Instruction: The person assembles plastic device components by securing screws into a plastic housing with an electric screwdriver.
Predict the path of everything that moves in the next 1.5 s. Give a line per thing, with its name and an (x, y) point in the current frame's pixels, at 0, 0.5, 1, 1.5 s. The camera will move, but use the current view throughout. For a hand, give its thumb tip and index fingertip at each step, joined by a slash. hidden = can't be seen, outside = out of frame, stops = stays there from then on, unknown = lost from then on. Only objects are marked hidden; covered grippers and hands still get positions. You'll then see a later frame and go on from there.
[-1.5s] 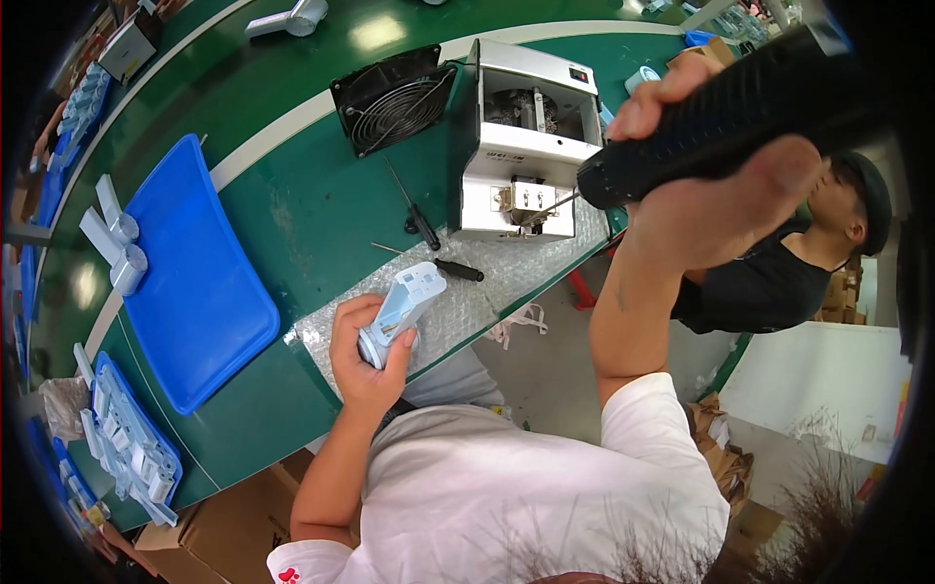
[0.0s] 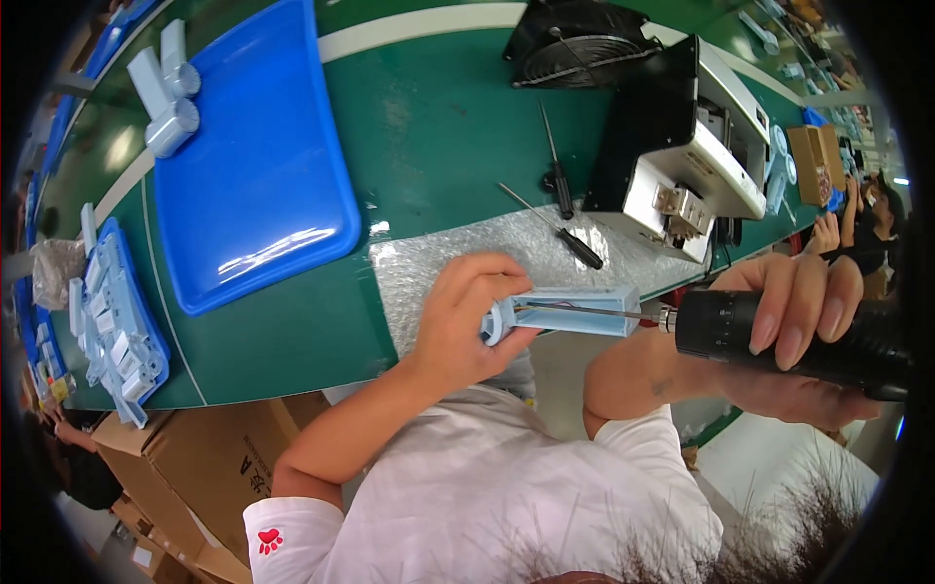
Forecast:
black electric screwdriver: (782, 333) (878, 395) (868, 333) hidden
light blue plastic housing: (555, 312) (425, 70) outside outside
light blue plastic housing: (162, 108) (162, 108) (182, 106) (185, 102)
left hand: (528, 318)/(523, 283) (432, 93)/(408, 89) (184, 102)/(156, 110) (216, 110)/(193, 111)

